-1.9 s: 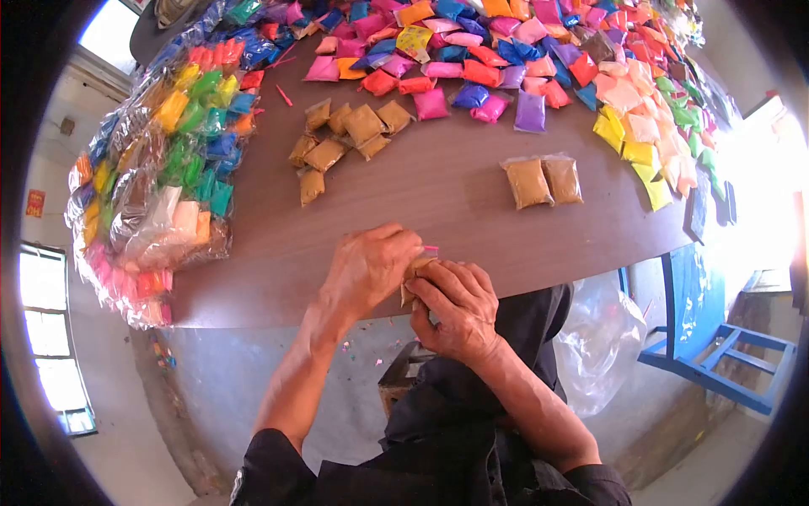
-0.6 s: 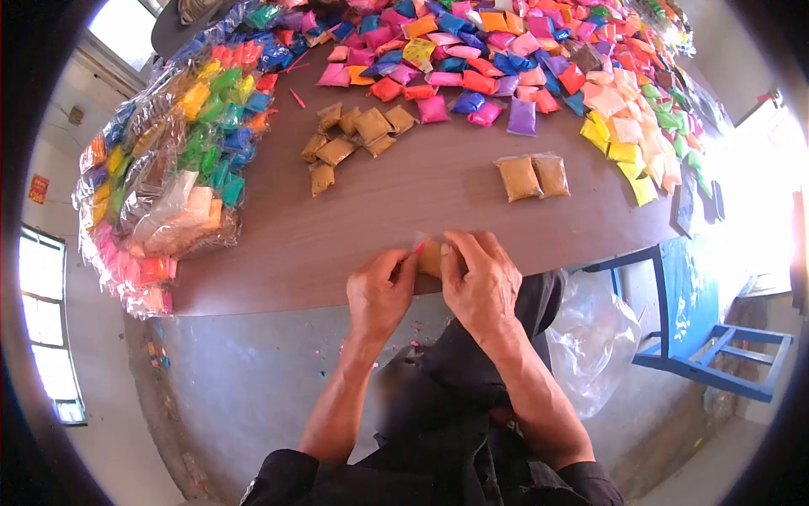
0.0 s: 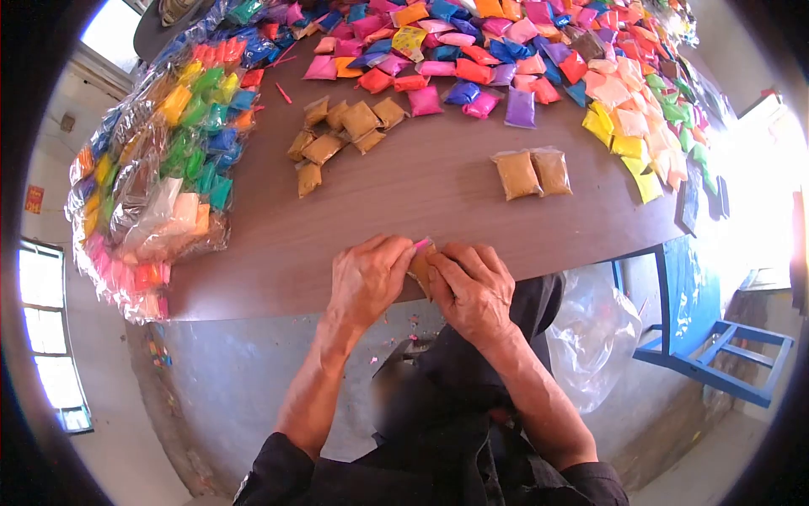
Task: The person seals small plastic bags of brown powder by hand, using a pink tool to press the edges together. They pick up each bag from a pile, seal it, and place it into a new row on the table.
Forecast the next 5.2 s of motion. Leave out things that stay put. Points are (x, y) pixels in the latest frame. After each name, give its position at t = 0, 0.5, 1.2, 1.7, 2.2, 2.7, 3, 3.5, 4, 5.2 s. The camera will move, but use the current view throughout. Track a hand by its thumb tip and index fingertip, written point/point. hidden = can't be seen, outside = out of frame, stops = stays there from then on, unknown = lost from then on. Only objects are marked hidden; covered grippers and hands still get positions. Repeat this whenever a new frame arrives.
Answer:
pink plastic tool: (418, 245) (434, 244) (428, 245) (428, 245) (406, 266) (396, 260) (398, 265) (394, 262) (407, 257) (386, 258)
left hand: (410, 250)/(407, 248) (421, 248)/(420, 248) (422, 254)/(411, 256) (415, 250)/(409, 253) (394, 274)/(389, 272) (384, 266)/(382, 266) (388, 274)/(386, 271) (385, 270)/(383, 269) (396, 264)/(393, 267) (379, 266)/(375, 267)
right hand: (437, 271)/(435, 257) (434, 269)/(434, 256) (438, 271)/(435, 257) (439, 270)/(436, 258) (428, 274)/(432, 258) (412, 284)/(421, 260) (416, 282)/(418, 259) (417, 286)/(418, 257) (418, 283)/(422, 253) (413, 287)/(424, 253)

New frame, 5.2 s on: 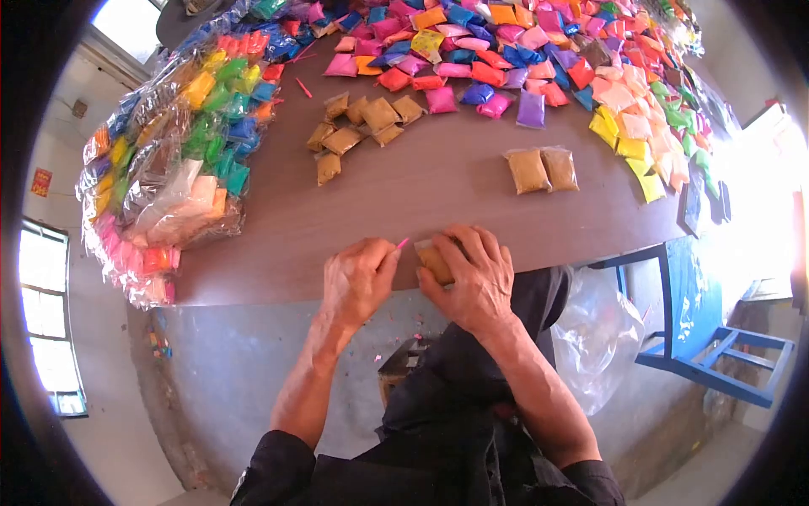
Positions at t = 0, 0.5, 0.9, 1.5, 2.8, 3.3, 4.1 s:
pink plastic tool: (402, 244) (389, 251) (424, 265) (400, 254) (410, 262) (414, 257) (421, 252)
small bag of brown powder: (434, 261) (436, 260) (435, 257) (428, 255) (422, 251) (421, 246) (421, 242)
left hand: (395, 251)/(391, 253) (381, 260)/(375, 264) (410, 272)/(408, 273) (393, 265)/(388, 271) (405, 271)/(398, 276) (407, 267)/(401, 272) (413, 261)/(407, 264)
right hand: (427, 273)/(438, 239) (450, 274)/(444, 245) (441, 275)/(442, 244) (434, 277)/(443, 247) (430, 285)/(438, 245) (433, 267)/(437, 245) (434, 260)/(439, 245)

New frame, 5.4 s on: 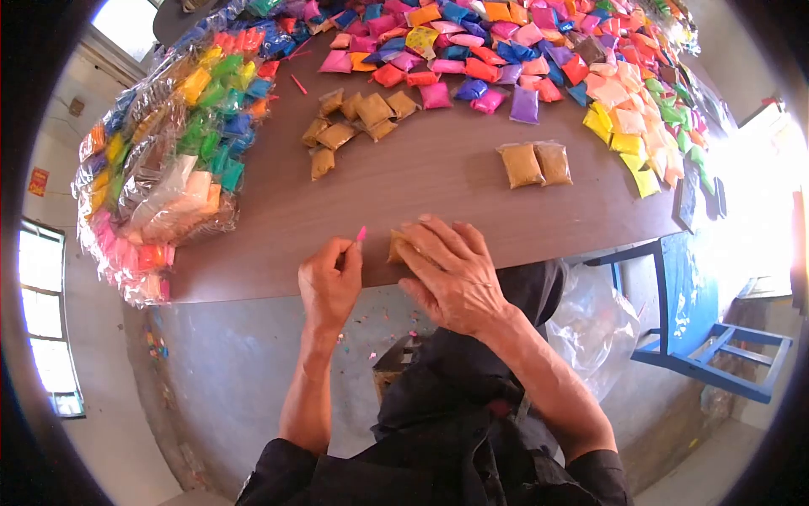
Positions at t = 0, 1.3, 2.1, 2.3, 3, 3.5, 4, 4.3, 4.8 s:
pink plastic tool: (360, 235) (303, 222) stops
small bag of brown powder: (399, 245) (396, 249) (417, 266) (450, 248) (492, 170) (494, 168) (482, 167) stops
left hand: (355, 243)/(351, 250) (303, 229)/(300, 235) (301, 231)/(299, 236) stops
right hand: (407, 283)/(404, 244) (407, 294)/(393, 240) (436, 279)/(420, 255) (461, 256)/(455, 229) (488, 159)/(479, 144) (487, 159)/(482, 138) (487, 175)/(477, 153) (484, 202)/(480, 171) (477, 208)/(481, 171)

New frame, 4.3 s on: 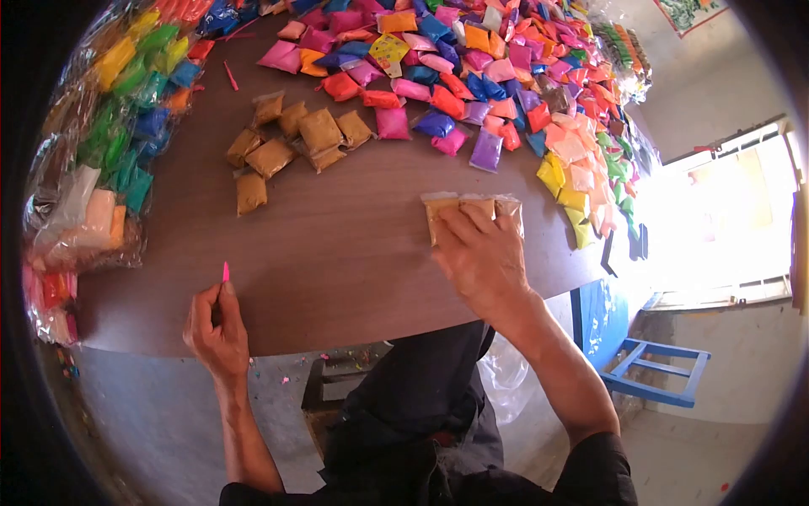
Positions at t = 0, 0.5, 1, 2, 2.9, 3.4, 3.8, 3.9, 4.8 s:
pink plastic tool: (225, 273) (226, 274) (227, 274) (225, 274) (251, 289) (324, 304) (334, 309) (336, 310) (344, 275)
small bag of brown powder: (250, 192) (250, 192) (250, 192) (307, 268) (340, 305) stops
left hand: (224, 284)/(222, 289) (224, 286)/(222, 289) (224, 285)/(223, 288) (225, 285)/(222, 291) (249, 299)/(244, 303) (318, 315)/(315, 315) (323, 323)/(318, 326) (328, 321)/(323, 322) (338, 281)/(324, 282)
right hand: (439, 258)/(440, 225) (431, 265)/(441, 225) (433, 266)/(439, 227) (336, 289)/(315, 267) (347, 334)/(351, 316) (348, 332)/(351, 316) (349, 333)/(351, 319) stops

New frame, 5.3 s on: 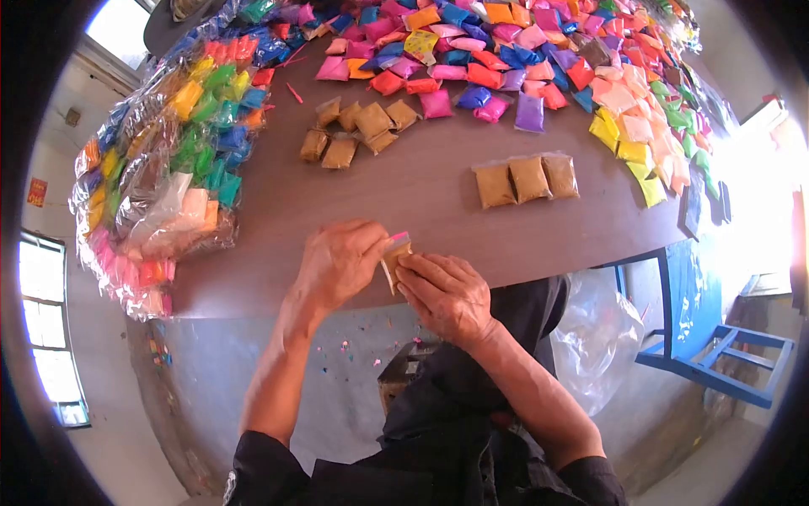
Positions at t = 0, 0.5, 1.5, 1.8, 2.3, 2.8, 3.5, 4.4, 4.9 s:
pink plastic tool: (397, 238) (395, 247) (358, 254) (380, 284) (388, 275) (383, 271) (375, 262) (373, 253) (371, 243)
left hand: (388, 241)/(376, 243) (383, 248)/(372, 249) (350, 261)/(342, 265) (375, 291)/(367, 294) (381, 285)/(375, 291) (380, 280)/(373, 285) (370, 274)/(366, 275) (362, 268)/(363, 269) (361, 262)/(361, 263)
right hand: (406, 288)/(402, 270) (405, 287)/(401, 269) (398, 303)/(401, 269) (402, 306)/(404, 268) (408, 292)/(410, 272) (410, 285)/(411, 261) (399, 272)/(398, 248) (404, 267)/(394, 245) (404, 267)/(394, 245)

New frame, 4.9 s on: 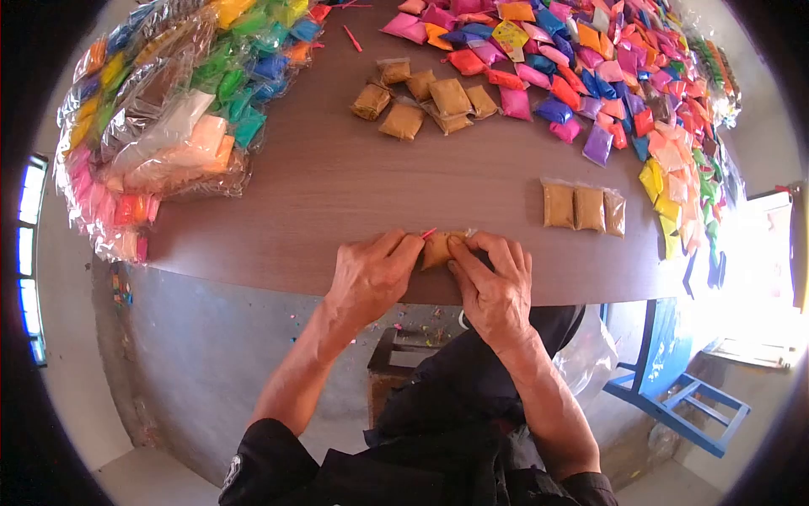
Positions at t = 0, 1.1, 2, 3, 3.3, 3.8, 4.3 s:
pink plastic tool: (427, 234) (425, 237) (424, 232) (369, 217) stops
small bag of brown powder: (442, 248) (441, 249) (443, 250) (462, 231) (467, 233) (500, 258) (492, 257)
left hand: (410, 252)/(412, 254) (409, 252)/(405, 258) (412, 246)/(410, 245) (364, 231)/(359, 233) stops
right hand: (455, 267)/(454, 242) (455, 267)/(454, 242) (458, 269)/(453, 244) (479, 225)/(471, 214) (491, 226)/(494, 215) (525, 272)/(540, 253) (488, 302)/(494, 260)

